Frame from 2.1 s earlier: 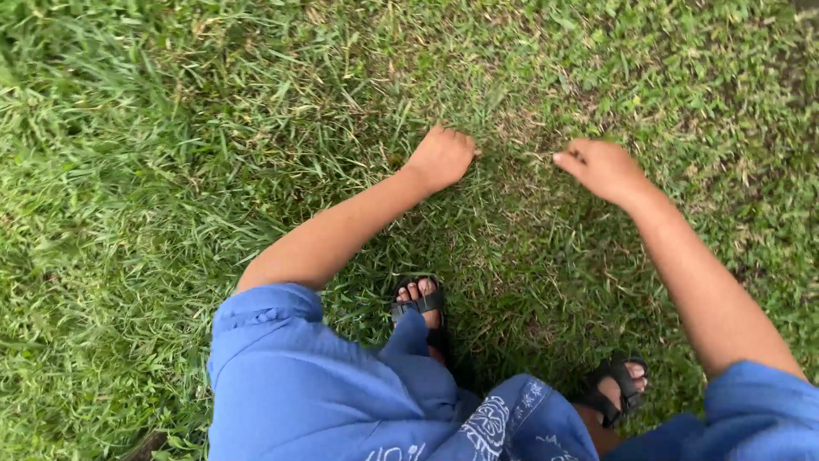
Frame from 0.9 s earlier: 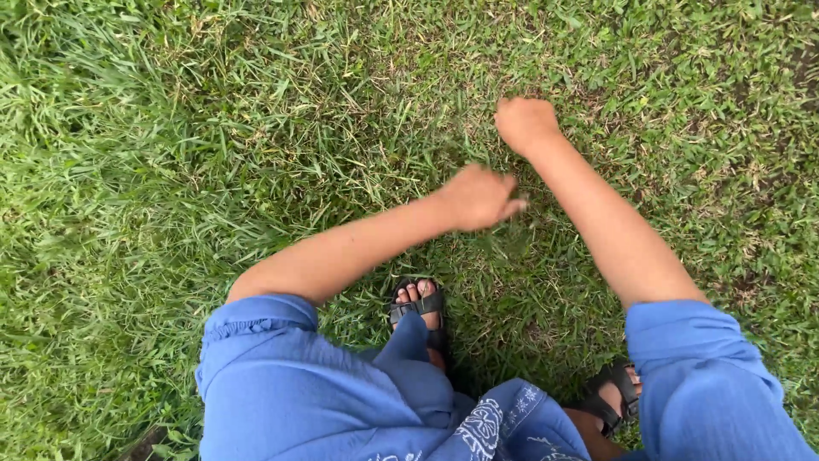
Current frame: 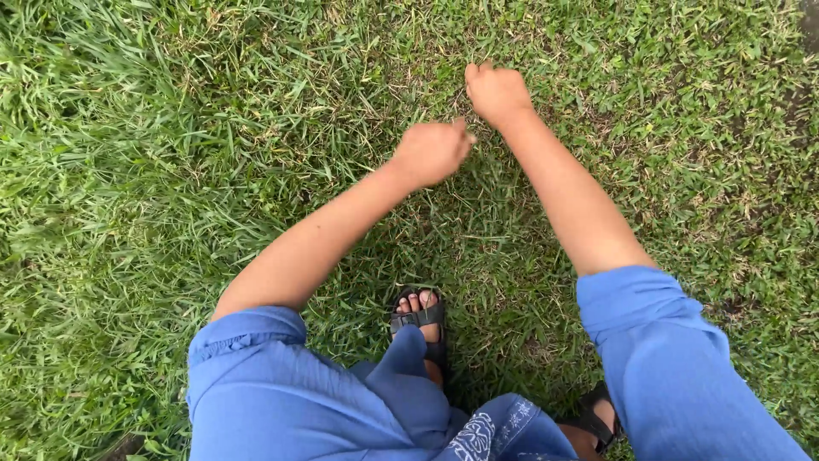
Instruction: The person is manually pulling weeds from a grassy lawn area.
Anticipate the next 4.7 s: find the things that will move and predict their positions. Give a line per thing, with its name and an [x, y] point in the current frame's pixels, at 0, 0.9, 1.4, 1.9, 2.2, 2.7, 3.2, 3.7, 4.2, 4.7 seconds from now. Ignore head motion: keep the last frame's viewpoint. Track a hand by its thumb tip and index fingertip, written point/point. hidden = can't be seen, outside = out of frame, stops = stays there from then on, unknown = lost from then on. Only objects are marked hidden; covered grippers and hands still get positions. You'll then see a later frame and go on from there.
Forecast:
left hand: [473, 136]/[457, 147] [468, 102]/[445, 110] [467, 108]/[469, 121] [446, 23]/[410, 27] [432, 26]/[434, 34] outside [596, 141]/[593, 149] [576, 167]/[559, 158] outside [672, 73]/[622, 91]
right hand: [475, 89]/[480, 85] [478, 93]/[491, 94] [502, 74]/[519, 80] [490, 98]/[499, 113] [560, 66]/[584, 67] [554, 129]/[556, 147] [695, 166]/[716, 157] [636, 10]/[661, 9] [669, 111]/[674, 116] outside

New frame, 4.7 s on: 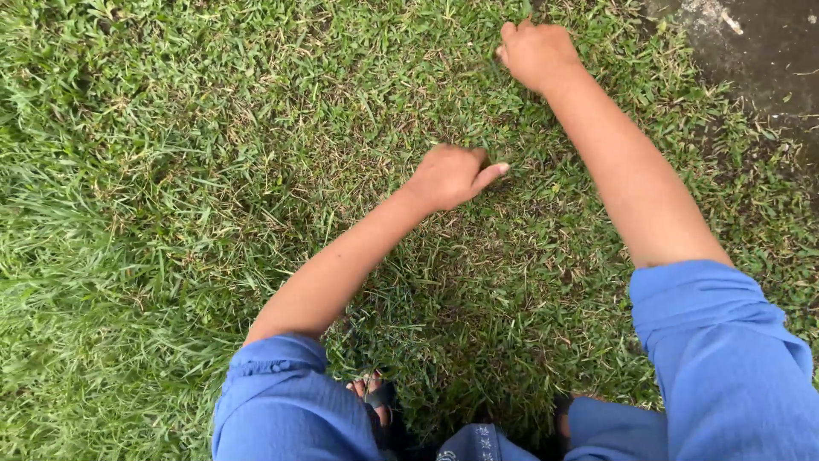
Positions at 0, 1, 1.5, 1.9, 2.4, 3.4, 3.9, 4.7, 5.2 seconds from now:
left hand: [505, 161]/[475, 175] [480, 150]/[452, 165] [434, 43]/[441, 50] [446, 129]/[437, 130] [422, 68]/[425, 71] [508, 187]/[507, 198] [511, 121]/[477, 109] [502, 290]/[474, 292] [451, 246]/[445, 248]

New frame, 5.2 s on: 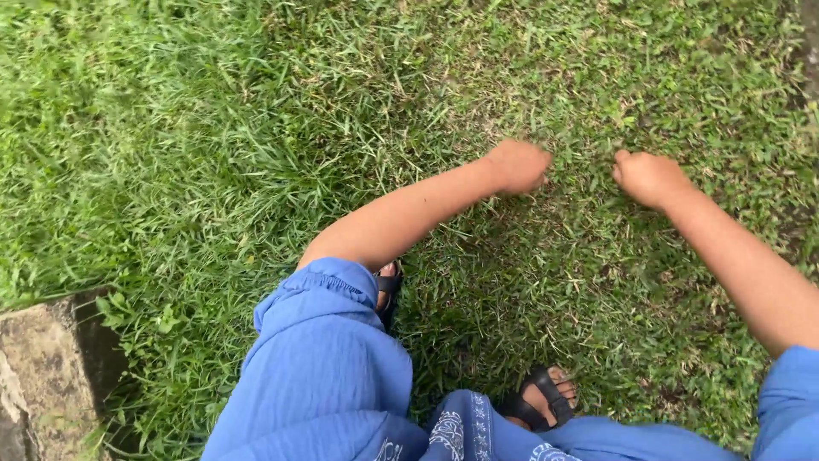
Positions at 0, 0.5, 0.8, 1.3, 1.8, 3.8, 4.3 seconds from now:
left hand: [543, 176]/[534, 177] [583, 116]/[550, 111] [570, 160]/[559, 168] [601, 73]/[578, 62] [579, 160]/[566, 169] unknown
right hand: [618, 177]/[622, 187] [626, 192]/[644, 201] [607, 139]/[634, 136] [574, 196]/[582, 212] [621, 40]/[643, 34] [620, 176]/[628, 181] [623, 196]/[634, 204]

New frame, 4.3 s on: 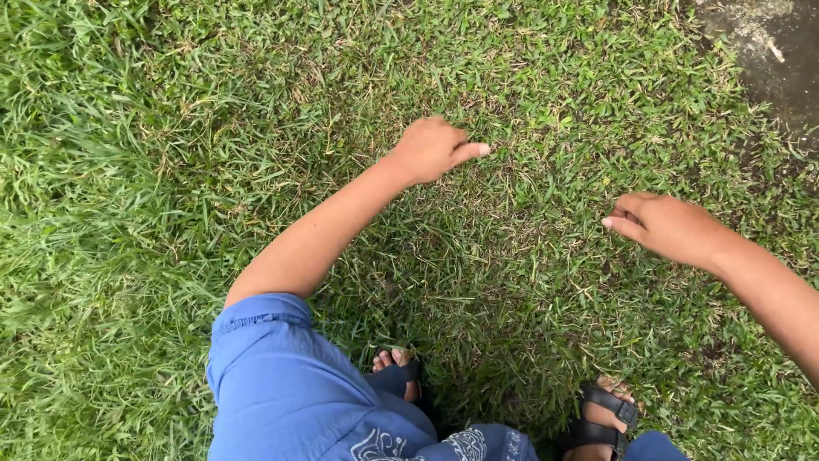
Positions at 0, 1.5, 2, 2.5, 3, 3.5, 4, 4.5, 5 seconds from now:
left hand: [486, 141]/[455, 154] [333, 96]/[331, 107] [387, 74]/[391, 89] [336, 14]/[341, 45] [245, 76]/[211, 70] [337, 121]/[333, 135] [287, 226]/[262, 235] [319, 160]/[298, 177] [266, 194]/[264, 209]
right hand: [604, 228]/[613, 224] [398, 107]/[396, 119] [443, 157]/[449, 161] [392, 114]/[400, 124] [400, 111]/[400, 116] [431, 241]/[444, 236] [286, 205]/[300, 165] [339, 218]/[344, 207] [342, 176]/[344, 176]

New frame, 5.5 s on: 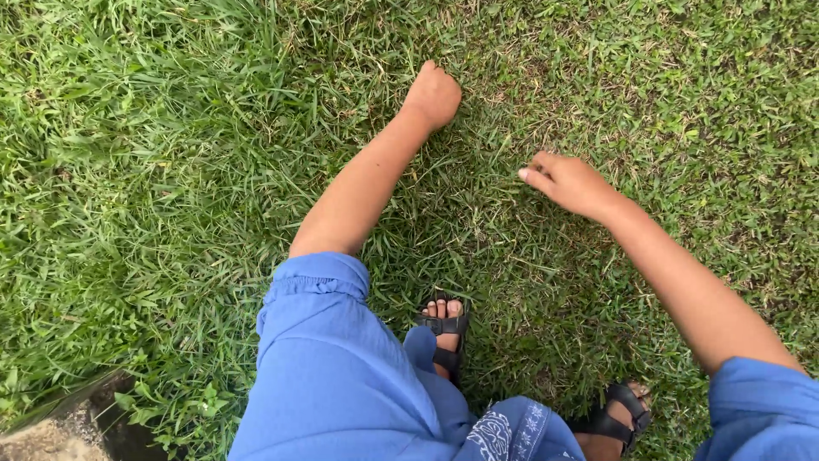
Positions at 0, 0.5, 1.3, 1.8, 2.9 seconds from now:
left hand: [452, 100]/[438, 112] [445, 149]/[414, 158] [427, 158]/[417, 184] [508, 165]/[474, 163] [498, 110]/[475, 107]
right hand: [518, 175]/[525, 179] [459, 155]/[477, 158] [507, 147]/[513, 142] [571, 241]/[580, 249] [492, 187]/[505, 204]

